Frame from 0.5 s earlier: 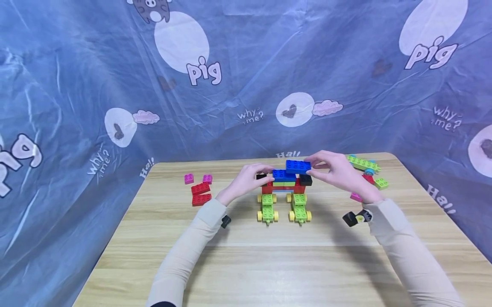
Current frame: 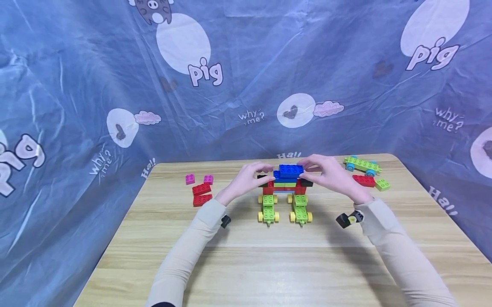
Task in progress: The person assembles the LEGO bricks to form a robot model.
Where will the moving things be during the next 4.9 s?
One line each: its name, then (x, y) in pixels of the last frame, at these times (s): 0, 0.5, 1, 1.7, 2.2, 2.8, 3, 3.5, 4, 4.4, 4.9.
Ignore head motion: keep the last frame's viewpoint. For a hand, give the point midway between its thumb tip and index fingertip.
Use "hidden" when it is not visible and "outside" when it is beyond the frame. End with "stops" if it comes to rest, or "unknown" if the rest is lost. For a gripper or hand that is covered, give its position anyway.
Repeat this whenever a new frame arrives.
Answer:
left hand: (280, 174) (280, 171) (282, 170) (283, 171) (282, 171) (282, 172) (282, 172) (282, 172) (283, 172) (272, 170) (253, 176)

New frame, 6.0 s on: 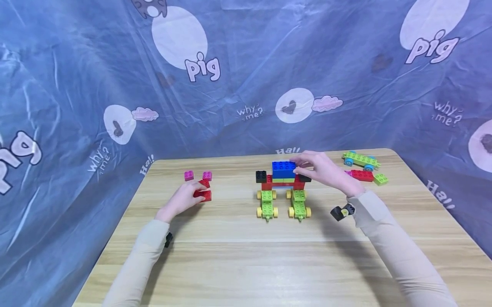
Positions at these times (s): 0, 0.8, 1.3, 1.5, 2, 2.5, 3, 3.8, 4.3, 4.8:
red rectangular brick: (202, 196) (203, 198) (204, 198) (205, 199) (210, 192) (216, 180) (229, 170) (256, 159) (267, 160) (271, 161)
left hand: (209, 195) (208, 200) (209, 200) (209, 200) (214, 193) (220, 181) (234, 170) (262, 159) (274, 160) (277, 161)

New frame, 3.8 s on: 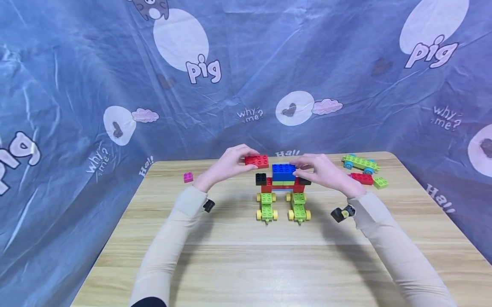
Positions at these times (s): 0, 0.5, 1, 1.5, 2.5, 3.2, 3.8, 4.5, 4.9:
red rectangular brick: (257, 161) (268, 162) (271, 163) stops
left hand: (262, 161) (274, 163) (277, 163) (279, 165) (280, 166) (280, 166) (281, 165) (281, 166) (276, 165)
right hand: (298, 170) (297, 170) (297, 169) (297, 170) (297, 169) (297, 169) (297, 169) (299, 170) (323, 162)

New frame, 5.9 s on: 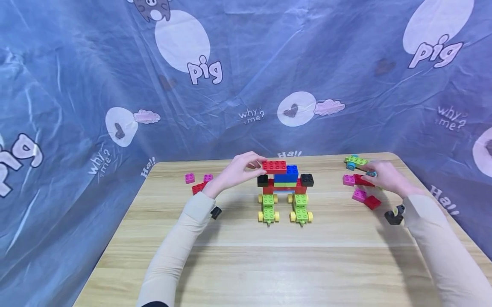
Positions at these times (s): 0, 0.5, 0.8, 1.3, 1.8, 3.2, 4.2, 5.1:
red rectangular brick: (364, 181) (364, 181) (364, 179) (363, 178) (366, 177) (354, 163) (324, 164) (303, 166)
right hand: (369, 174) (370, 180) (371, 183) (371, 182) (376, 178) (363, 165) (331, 164) (310, 165)

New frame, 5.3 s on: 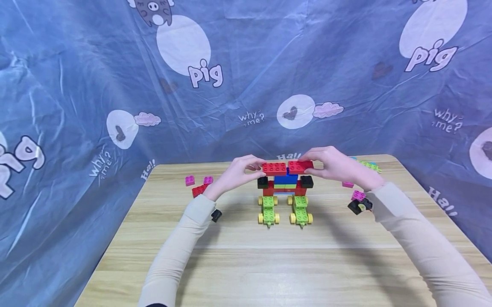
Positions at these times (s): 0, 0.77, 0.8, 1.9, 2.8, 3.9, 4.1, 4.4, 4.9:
left hand: (271, 170) (271, 170) (271, 170) (272, 170) (271, 169) (272, 170) (272, 170) (271, 170) (243, 171)

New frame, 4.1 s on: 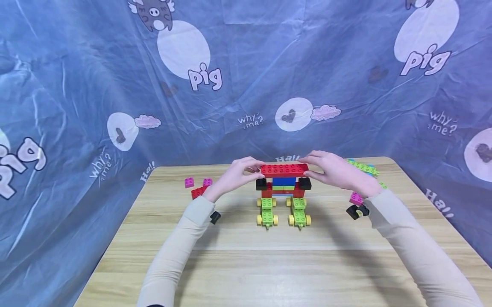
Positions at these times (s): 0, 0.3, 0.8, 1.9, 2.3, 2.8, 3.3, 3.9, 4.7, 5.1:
red rectangular brick: (198, 193) (198, 193) hidden (200, 192) (201, 192) (201, 193) (202, 187) (220, 170) (247, 161) (263, 159)
left hand: (270, 172) (269, 171) (242, 173) (201, 193) (201, 195) (200, 195) (200, 188) (217, 172) (245, 161) (262, 160)

